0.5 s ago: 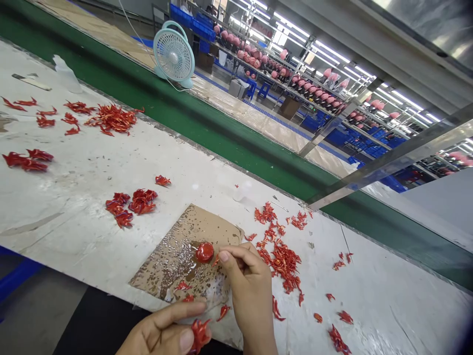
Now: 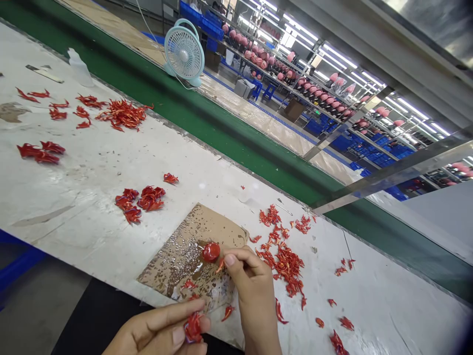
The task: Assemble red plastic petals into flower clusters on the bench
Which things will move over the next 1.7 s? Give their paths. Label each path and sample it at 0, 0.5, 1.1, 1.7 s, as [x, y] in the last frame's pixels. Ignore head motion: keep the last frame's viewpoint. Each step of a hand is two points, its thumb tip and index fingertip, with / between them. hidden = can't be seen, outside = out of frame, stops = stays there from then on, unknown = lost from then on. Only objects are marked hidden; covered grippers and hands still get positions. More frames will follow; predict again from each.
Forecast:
red plastic flower cluster: hidden [209, 323] [202, 344] [198, 334]
red plastic petal: [221, 265] outside outside hidden
right hand: [226, 257]/[222, 258] [226, 354]/[223, 338] outside/[209, 349] [208, 340]/[205, 330]

